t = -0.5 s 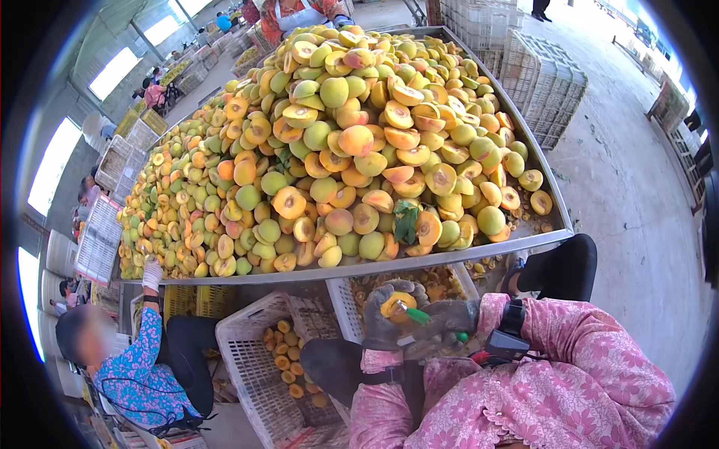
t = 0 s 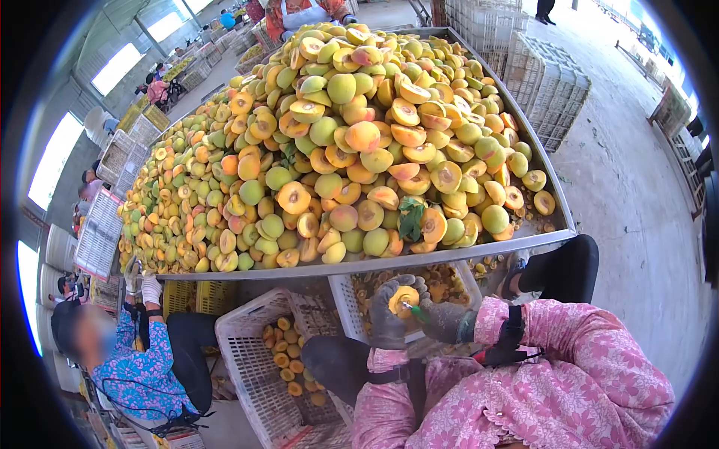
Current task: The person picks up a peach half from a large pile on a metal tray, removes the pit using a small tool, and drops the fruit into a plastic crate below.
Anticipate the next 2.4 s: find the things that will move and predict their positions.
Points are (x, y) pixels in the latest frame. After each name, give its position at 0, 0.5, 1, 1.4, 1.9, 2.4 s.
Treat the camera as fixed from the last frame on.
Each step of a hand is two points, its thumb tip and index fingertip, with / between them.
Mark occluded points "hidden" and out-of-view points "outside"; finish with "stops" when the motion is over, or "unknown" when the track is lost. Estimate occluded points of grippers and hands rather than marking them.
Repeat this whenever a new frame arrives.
yellow peach half: (403, 301) (402, 298) (397, 292) (390, 299) (406, 317) (419, 321)
green-handled pitting tool: (419, 313) (420, 310) (414, 310) (417, 300) (415, 298) (434, 284)
left hand: (392, 285)/(410, 279) (385, 281)/(406, 274) (375, 284)/(389, 272) (367, 289)/(383, 278) (407, 309)/(397, 302) (400, 305)/(410, 298)
right hand: (420, 325)/(415, 310) (426, 331)/(421, 329) (413, 323)/(413, 313) (420, 308)/(421, 296) (407, 319)/(414, 295) (430, 300)/(436, 286)

